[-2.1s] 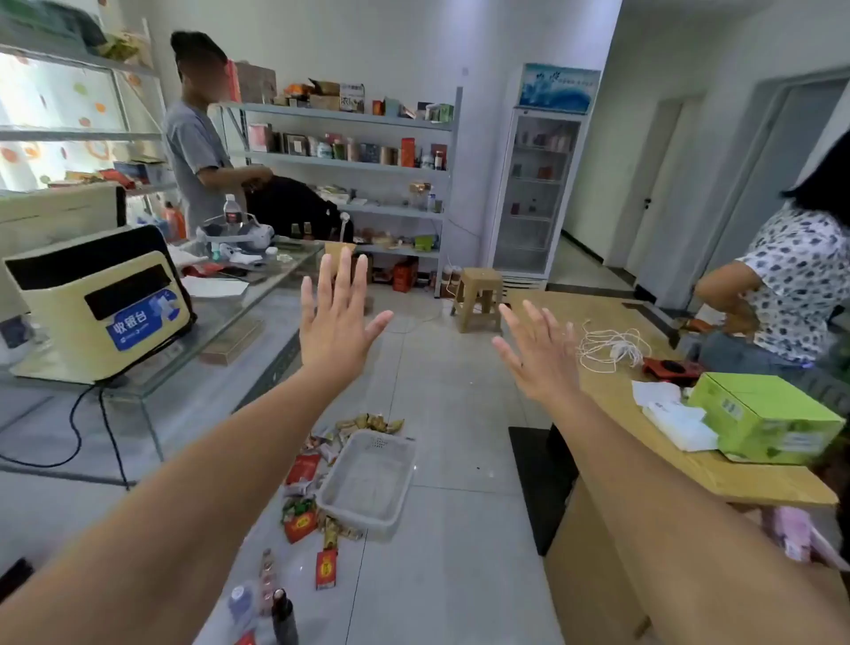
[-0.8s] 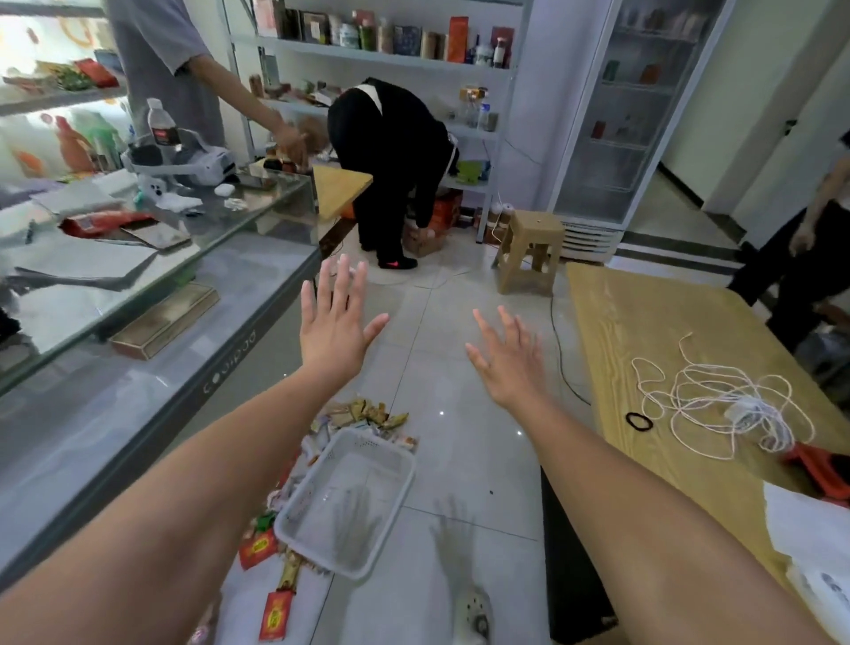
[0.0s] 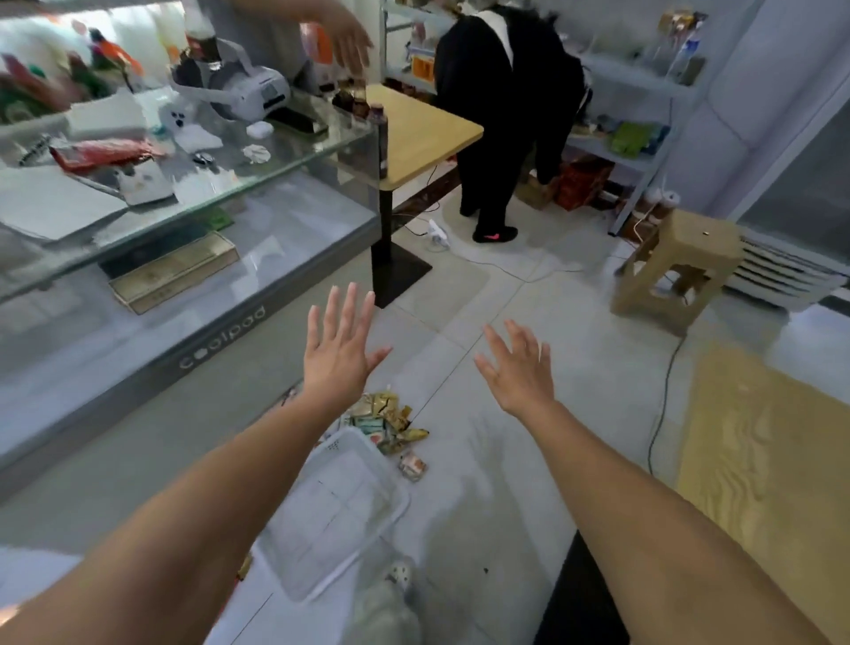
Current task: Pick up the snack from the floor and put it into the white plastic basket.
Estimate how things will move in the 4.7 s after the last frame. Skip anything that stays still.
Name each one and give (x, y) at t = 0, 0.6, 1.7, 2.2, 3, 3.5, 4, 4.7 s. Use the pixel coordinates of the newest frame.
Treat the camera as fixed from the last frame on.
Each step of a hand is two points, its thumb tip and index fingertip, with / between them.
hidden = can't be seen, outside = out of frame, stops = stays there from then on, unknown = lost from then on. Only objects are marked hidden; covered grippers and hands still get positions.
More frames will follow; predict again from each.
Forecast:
yellow snack pack with brown ends: hidden (399, 418) (399, 418) (399, 416) (306, 451) (327, 500) stops
yellow snack pack with brown ends: (413, 435) (413, 435) (413, 435) (413, 437) (359, 423) (356, 496) stops
left hand: (389, 340)/(367, 289) (400, 399)/(379, 380) (387, 421)/(398, 401) (386, 418)/(386, 409) (311, 467)/(293, 458) (321, 468)/(299, 453) (320, 404)/(297, 392) (296, 278)/(256, 260)
right hand: (480, 352)/(488, 323) (438, 397)/(439, 383) (409, 438)/(409, 424) (432, 451)/(427, 438) (369, 431)/(367, 416) (367, 450)/(359, 426) (388, 371)/(395, 370) (382, 232)/(362, 220)

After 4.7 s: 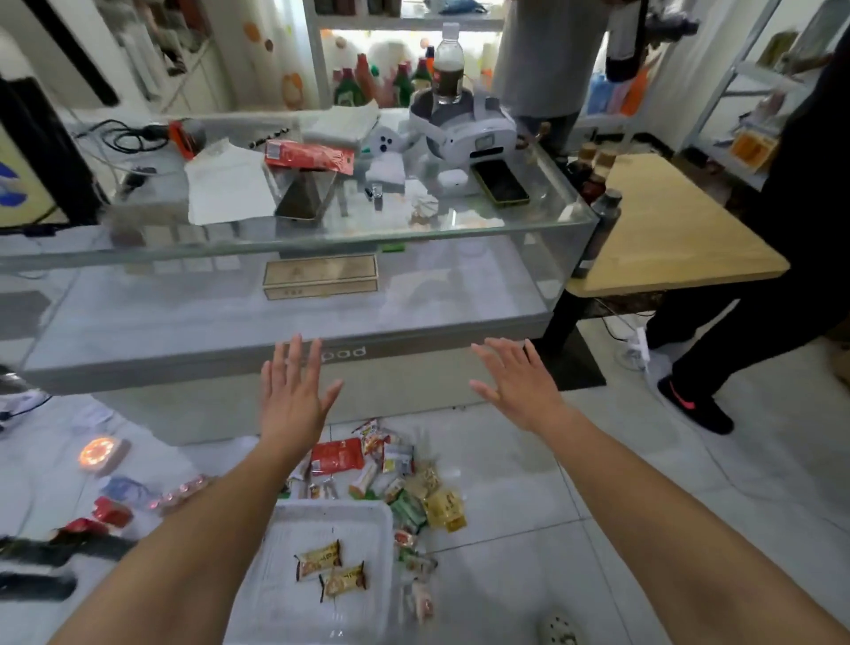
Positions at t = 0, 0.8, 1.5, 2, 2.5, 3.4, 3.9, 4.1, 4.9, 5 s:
clear-wrapped cake with orange label: (420, 601) (420, 601) (418, 599) (417, 584) (393, 567) (344, 608) stops
yellow spouted drink pouch: (444, 505) (444, 505) (436, 509) (439, 507) (412, 485) (365, 564) stops
small clear-wrapped snack with barcode: (420, 563) (420, 563) (420, 563) (420, 563) (420, 563) (420, 563) (425, 548) (422, 547) (372, 549) (347, 565)
speckled seed bar: (428, 479) (428, 479) (428, 479) (428, 479) (428, 479) (428, 479) (436, 482) (435, 479) (387, 471) (367, 484)
left hand: (338, 378)/(311, 334) (412, 521)/(368, 514) (434, 614)/(410, 601) (432, 592)/(405, 591) (409, 579)/(389, 570) (417, 550)/(400, 534) (416, 556)/(407, 535) (418, 556)/(404, 540) (385, 552)/(366, 547) (362, 566)/(339, 570)
right hand: (476, 381)/(477, 341) (473, 432)/(460, 407) (446, 518)/(438, 490) (447, 523)/(443, 500) (414, 492)/(411, 481) (432, 479)/(435, 464) (432, 494)/(446, 479) (431, 497)/(447, 478) (398, 492)/(398, 480) (383, 504)/(382, 495)

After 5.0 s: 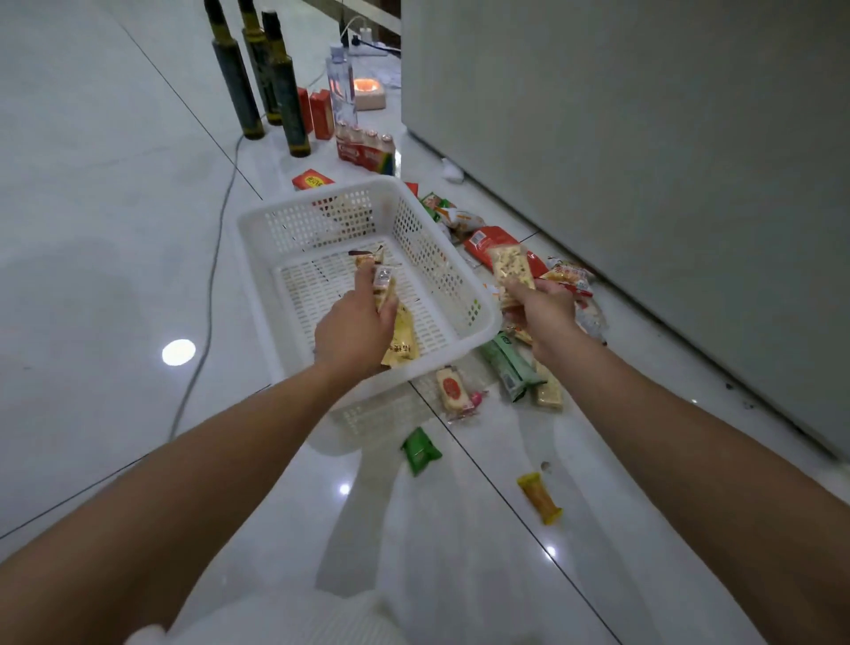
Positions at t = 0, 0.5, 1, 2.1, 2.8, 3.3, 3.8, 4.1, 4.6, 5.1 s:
small clear-wrapped snack with barcode: (382, 283) (359, 329) (341, 367) stops
speckled seed bar: (511, 270) (437, 331) stops
small cracker pack with red oval: (453, 391) (453, 391) (455, 385) (417, 296) (314, 328) stops
mint green snack pack: (511, 366) (511, 366) (511, 366) (538, 300) (399, 312) stops
small green candy packet: (421, 451) (421, 451) (421, 451) (421, 451) (421, 451) (421, 451) (489, 438) (513, 446) (497, 440) hidden
small yellow-orange candy: (539, 497) (539, 497) (539, 497) (539, 497) (539, 497) (539, 497) (539, 497) (540, 496) (514, 469) (475, 486)
pale sesame bar: (547, 387) (547, 387) (547, 387) (547, 387) (547, 387) (547, 387) (547, 387) (558, 381) (579, 418) (572, 448)
left hand: (391, 288)/(367, 254) (431, 364)/(416, 306) (435, 415)/(472, 376) (407, 333)/(410, 297) (436, 432)/(448, 376) (456, 473)/(448, 399) (525, 497)/(519, 416) (552, 509)/(543, 421) (532, 469)/(511, 401) (472, 487)/(460, 475)
right hand: (507, 280)/(516, 282) (562, 323)/(561, 336) (539, 376)/(554, 351) (540, 312)/(563, 289) (570, 361)/(594, 339) (577, 393)/(599, 372) (543, 392)/(557, 358) (547, 401)/(556, 368) (566, 437)/(577, 402) (567, 468)/(595, 454)

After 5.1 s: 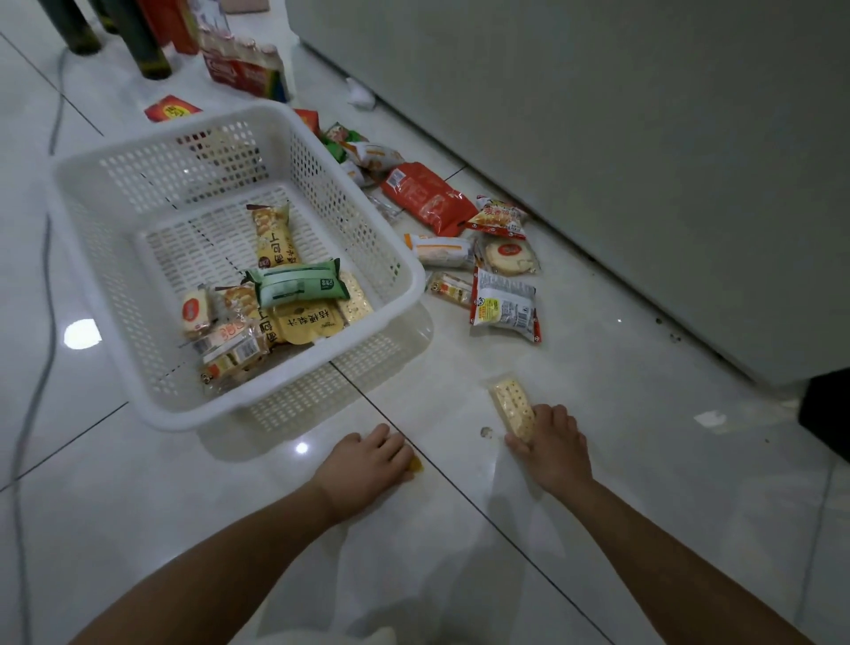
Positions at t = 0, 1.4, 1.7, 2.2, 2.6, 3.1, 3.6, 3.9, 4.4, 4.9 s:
small yellow-orange candy: (413, 464) hidden hidden hidden hidden hidden (216, 266) stops
pale sesame bar: (513, 404) (302, 245) (302, 245) (302, 245) (302, 245) (302, 245) (302, 245) (302, 245) (302, 245) hidden
white and orange snack pack: (440, 250) (440, 250) (440, 250) (440, 250) (440, 250) (440, 250) (440, 250) (440, 250) (455, 259) (335, 132)
red and white puffed snack bag: (497, 217) (497, 217) (497, 217) (497, 217) (497, 217) (497, 217) (497, 217) (497, 217) (494, 229) (439, 154)
left hand: (408, 471)/(394, 459) (265, 219)/(212, 179) outside unknown
right hand: (507, 431)/(535, 411) (521, 181)/(565, 160) outside unknown

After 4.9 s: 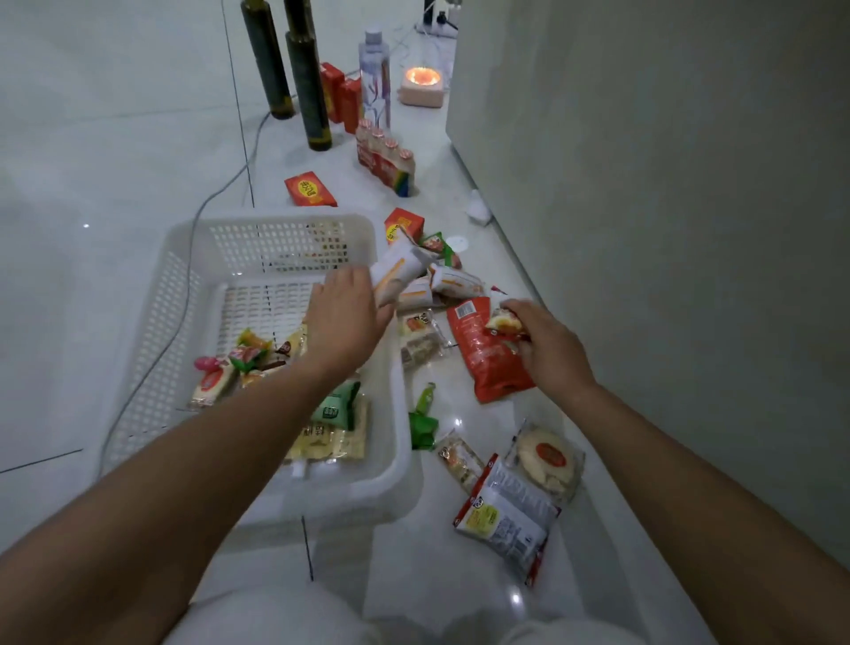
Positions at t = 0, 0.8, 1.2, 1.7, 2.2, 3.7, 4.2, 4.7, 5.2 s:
white and orange snack pack: (396, 270) (246, 388) stops
red and white puffed snack bag: (505, 317) (394, 352) (336, 371) stops
small clear-wrapped biscuit bar: (460, 460) (460, 460) (471, 472) (485, 487) (457, 305) (218, 369) stops
silver and red puffed snack bag: (507, 517) (507, 517) (507, 517) (540, 524) (538, 403) (334, 298) stops
bright green snack packet: (422, 419) (422, 419) (422, 419) (422, 419) (422, 419) (422, 419) (431, 415) (451, 431) (382, 328)
round rice cracker pack: (547, 460) (547, 460) (547, 460) (547, 460) (547, 460) (547, 460) (543, 441) (544, 443) (441, 401)
left hand: (389, 296)/(364, 281) (384, 377)/(366, 307) (474, 492)/(513, 415) (461, 480)/(483, 452) (449, 344)/(445, 292) (461, 446)/(444, 396) (452, 439)/(438, 397) (444, 489)/(454, 440) (392, 373)/(388, 309)
right hand: (519, 341)/(504, 302) (464, 393)/(476, 321) (500, 575)/(522, 484) (539, 573)/(537, 507) (562, 448)/(549, 395) (518, 487)/(535, 425) (511, 477)/(522, 422) (552, 481)/(523, 427) (513, 391)/(487, 333)

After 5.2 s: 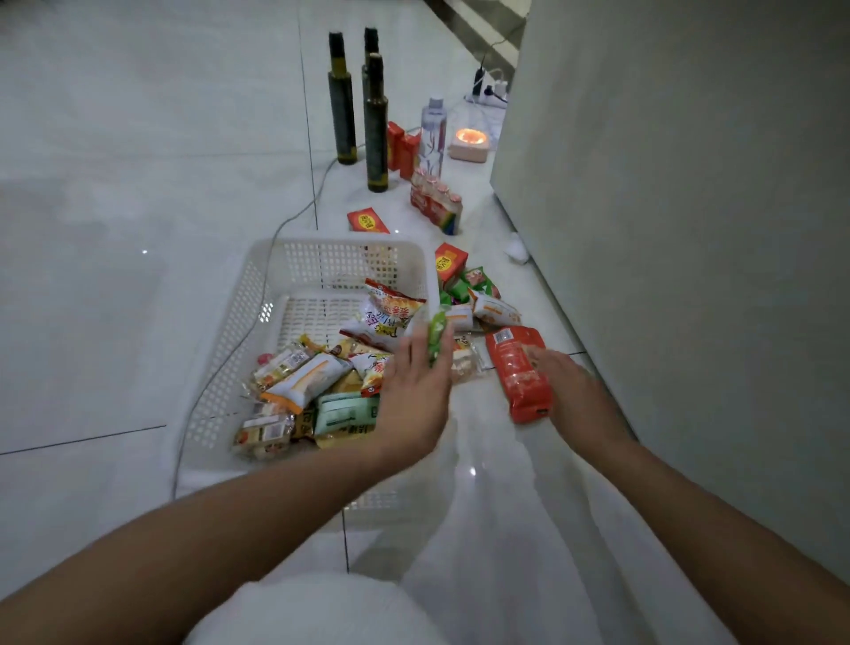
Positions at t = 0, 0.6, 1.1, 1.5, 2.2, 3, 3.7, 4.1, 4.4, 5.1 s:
bright green snack packet: (437, 332) (322, 376) (239, 406) (239, 406) (239, 406) (239, 406) (239, 406) (239, 406) (239, 406) hidden
round rice cracker pack: (473, 419) (351, 356) stops
clear-wrapped pastry pack: (465, 358) (465, 358) (465, 358) (465, 358) (452, 355) (365, 260) (315, 315) stops
large red snack bag: (521, 372) (521, 372) (521, 372) (521, 372) (519, 366) (504, 309) (383, 300) stops
left hand: (443, 372)/(446, 314) (295, 328)/(282, 287) (424, 315)/(401, 270) (524, 345)/(503, 296) (460, 382)/(476, 340) (376, 289)/(380, 232) (258, 93)/(227, 18) unknown
right hand: (551, 401)/(529, 347) (457, 350)/(456, 306) (548, 332)/(561, 290) (547, 366)/(565, 329) (501, 392)/(524, 343) (489, 324)/(498, 285) (394, 61)/(417, 41) unknown

